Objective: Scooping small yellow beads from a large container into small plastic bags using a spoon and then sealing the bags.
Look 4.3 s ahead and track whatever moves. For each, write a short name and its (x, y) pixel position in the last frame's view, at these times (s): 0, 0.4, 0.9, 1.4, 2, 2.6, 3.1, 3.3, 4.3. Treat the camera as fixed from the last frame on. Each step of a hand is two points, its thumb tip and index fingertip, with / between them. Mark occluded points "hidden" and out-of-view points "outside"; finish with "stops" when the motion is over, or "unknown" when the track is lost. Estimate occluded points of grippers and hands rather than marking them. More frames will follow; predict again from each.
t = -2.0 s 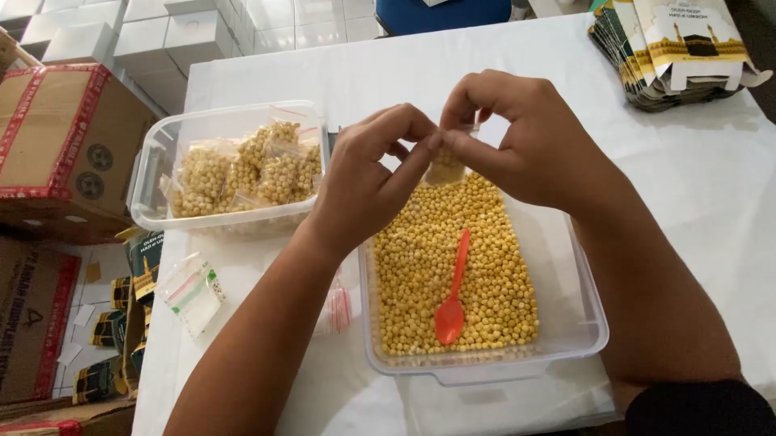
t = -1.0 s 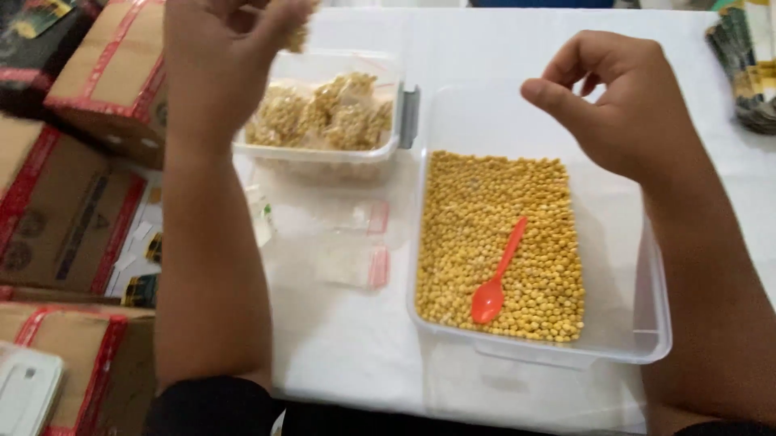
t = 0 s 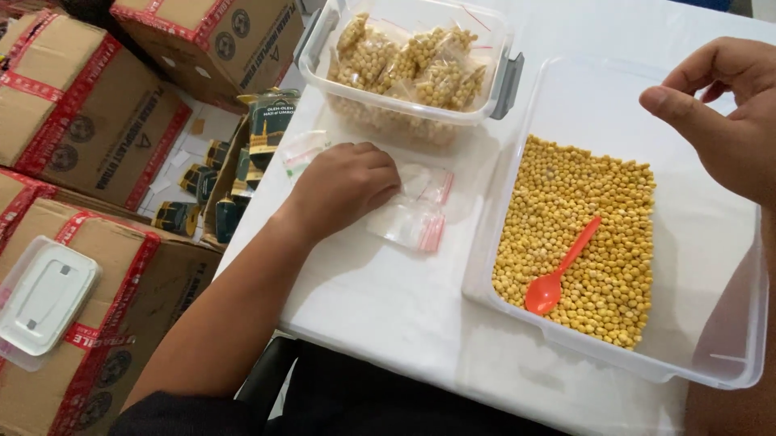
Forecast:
small clear zip bag: hidden (488, 163) (728, 81) (689, 73) (702, 91) (701, 101) (741, 86) (740, 73) (746, 101)
left hand: (398, 184)/(388, 187) (517, 160)/(505, 157) outside/(723, 52) (744, 7)/(693, 6) (726, 70)/(704, 98) (676, 106)/(656, 114) (729, 102)/outside (733, 102)/outside (768, 97)/outside
right hand: (649, 88)/(668, 96) (646, 170)/(644, 124) (744, 88)/(754, 98) (707, 87)/(714, 104) (694, 91)/(700, 100) (722, 108)/(747, 111) (746, 64)/outside (756, 71)/outside (760, 91)/(752, 86)

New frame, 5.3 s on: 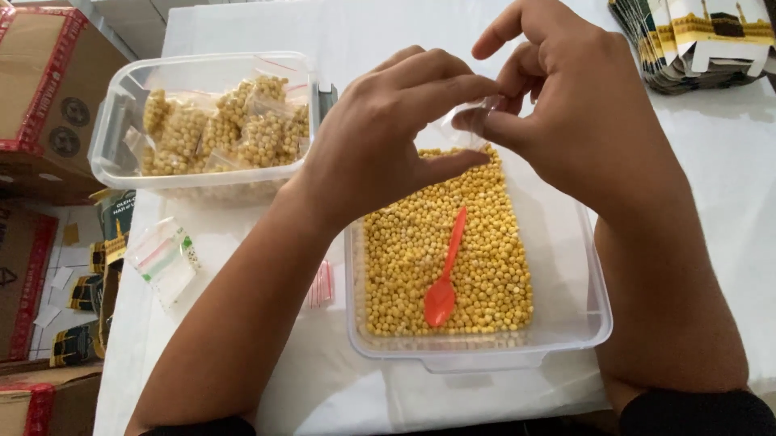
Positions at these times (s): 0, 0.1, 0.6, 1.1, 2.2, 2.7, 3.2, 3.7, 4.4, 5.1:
red plastic spoon: (445, 279) (445, 279) (445, 279) (445, 279) (414, 279) (462, 236) (550, 121) (545, 124) (449, 302) (572, 132)
small clear zip bag: (470, 121) (468, 121) (476, 120) (463, 103) (455, 115) (454, 131) (459, 138) (457, 145) (434, 81) (461, 116)
left hand: (488, 149)/(498, 97) (484, 149)/(488, 106) (481, 150)/(491, 95) (485, 136)/(476, 79) (473, 147)/(464, 101) (473, 158)/(466, 118) (480, 164)/(477, 120) (479, 167)/(481, 128) (443, 68)/(442, 42) (483, 142)/(468, 102)
right hand: (459, 123)/(481, 64) (460, 128)/(477, 66) (466, 105)/(485, 59) (488, 106)/(517, 37) (427, 261)/(451, 273) (494, 224)/(512, 234) (590, 106)/(601, 114) (565, 115)/(587, 116) (464, 278)/(488, 294) (605, 117)/(613, 122)

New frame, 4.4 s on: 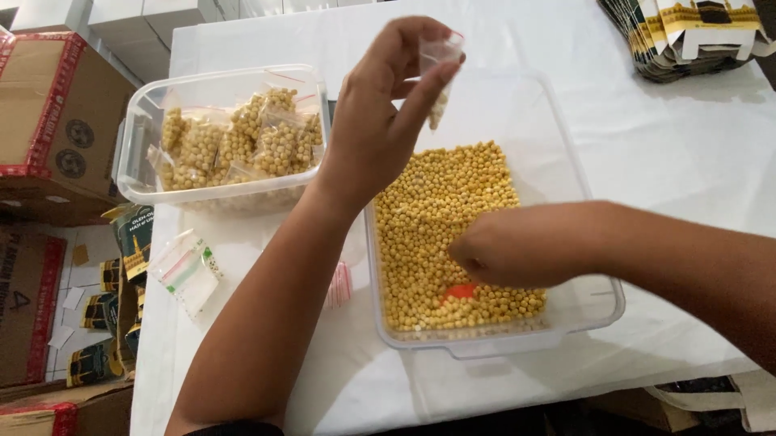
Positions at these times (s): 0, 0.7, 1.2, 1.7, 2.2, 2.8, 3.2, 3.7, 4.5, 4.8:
red plastic spoon: (462, 289) (568, 120) (551, 87) (457, 241) (458, 266) (563, 121) (551, 124) (552, 117) (483, 246) (458, 264)
small clear zip bag: (439, 79) (462, 111) (461, 124) (440, 80) (444, 85) (458, 139) (457, 144) (460, 146) (459, 115) (449, 138)
left hand: (448, 67)/(444, 42) (486, 133)/(471, 96) (486, 150)/(474, 105) (459, 85)/(442, 51) (465, 89)/(449, 62) (485, 162)/(479, 123) (483, 171)/(482, 125) (487, 165)/(484, 129) (484, 133)/(457, 111) (490, 145)/(450, 105)
right hand: (475, 265)/(498, 279) (599, 103)/(608, 107) (586, 70)/(619, 88) (495, 227)/(481, 230) (481, 255)/(500, 263) (603, 113)/(598, 115) (588, 112)/(586, 118) (598, 103)/(596, 110) (510, 225)/(530, 246) (481, 224)/(509, 219)

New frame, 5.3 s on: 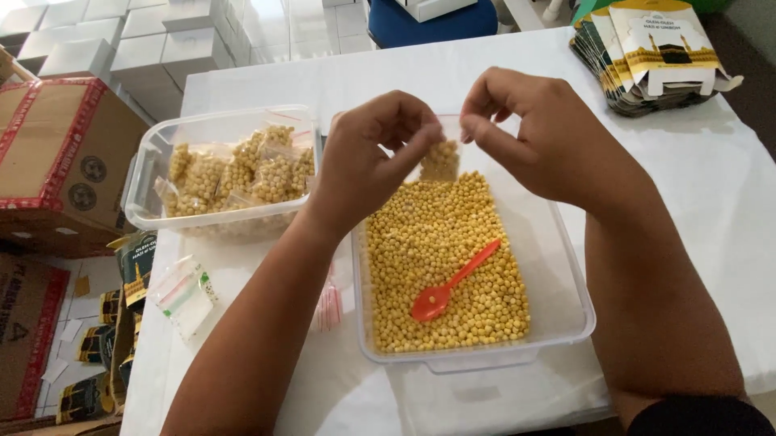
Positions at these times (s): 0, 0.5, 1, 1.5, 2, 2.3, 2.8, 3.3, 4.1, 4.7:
small clear zip bag: (441, 150) (447, 151) (442, 155) (429, 128) (191, 144) (197, 188) stops
small clear zip bag: hidden hidden hidden hidden hidden (286, 321) (286, 321) (287, 314) (439, 154) (438, 171)
left hand: (441, 130)/(434, 131) (447, 136)/(436, 140) (439, 137)/(432, 144) (443, 153)/(419, 102) (182, 109)/(123, 168) (230, 240)/(230, 263) (276, 320)/(278, 325) (269, 323)/(255, 323) (428, 152)/(430, 131) (438, 159)/(404, 187)
right hand: (466, 123)/(470, 129) (461, 130)/(461, 129) (460, 137)/(466, 140) (455, 107)/(468, 117) (435, 124)/(450, 134) (437, 122)/(448, 130) (450, 121)/(466, 122) (455, 120)/(466, 118) (460, 162)/(459, 170) (430, 172)/(440, 178)

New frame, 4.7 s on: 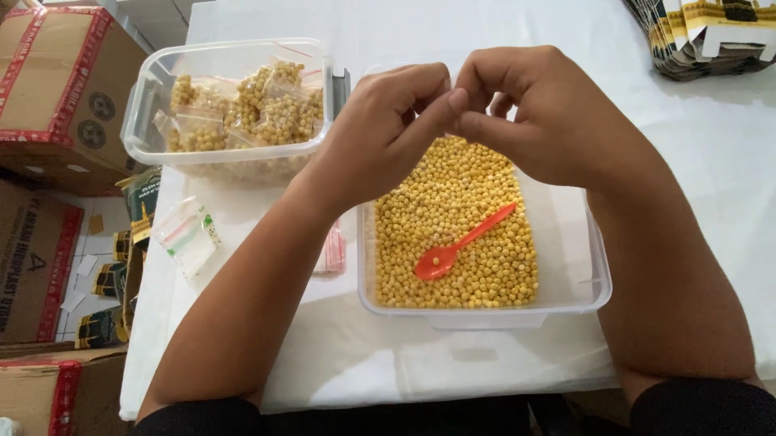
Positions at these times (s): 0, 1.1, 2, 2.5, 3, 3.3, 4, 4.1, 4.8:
red plastic spoon: (457, 248) (457, 248) (457, 248) (457, 248) (457, 248) (457, 248) (441, 253) (422, 218) (458, 248)
small clear zip bag: (458, 114) (454, 109) (466, 88) (468, 103) (463, 106) (456, 110) (448, 141) (449, 137) (452, 132)
left hand: (461, 96)/(420, 127) (448, 113)/(436, 130) (471, 101)/(475, 44) (476, 86)/(475, 69) (475, 102)/(470, 80) (471, 134)/(474, 85) (465, 158)/(469, 121) (465, 153)/(469, 115) (471, 143)/(474, 106)
right hand: (450, 115)/(460, 122) (464, 118)/(472, 120) (465, 87)/(476, 103) (475, 92)/(468, 119) (473, 95)/(489, 124) (490, 123)/(494, 137) (488, 231)/(486, 241) (487, 201)/(476, 216) (490, 230)/(502, 245)

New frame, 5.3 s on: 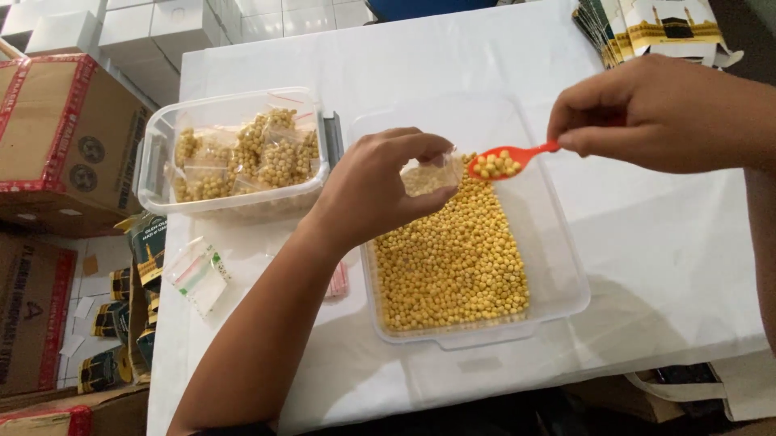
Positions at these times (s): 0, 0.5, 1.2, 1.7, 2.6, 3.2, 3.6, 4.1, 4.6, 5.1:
red plastic spoon: (524, 155) (513, 143) (466, 277) (482, 221) (514, 136) (444, 238) (439, 256) (497, 181) (518, 141) (516, 138)
small clear zip bag: (432, 174) (432, 177) (429, 130) (426, 159) (433, 172) (425, 129) (414, 118) (422, 154) (429, 171) (431, 171)
left hand: (453, 188)/(449, 155) (456, 192)/(453, 156) (445, 146)/(438, 117) (451, 167)/(443, 141) (459, 185)/(453, 149) (437, 142)/(432, 118) (426, 131)/(422, 106) (450, 164)/(441, 131) (458, 181)/(453, 147) (456, 187)/(452, 146)
right hand: (567, 143)/(569, 156) (555, 124)/(574, 144) (489, 260)/(480, 273) (505, 204)/(500, 217) (547, 123)/(541, 136) (477, 219)/(468, 227) (462, 244)/(475, 257) (530, 172)/(518, 178) (549, 127)/(540, 137) (550, 124)/(539, 135)

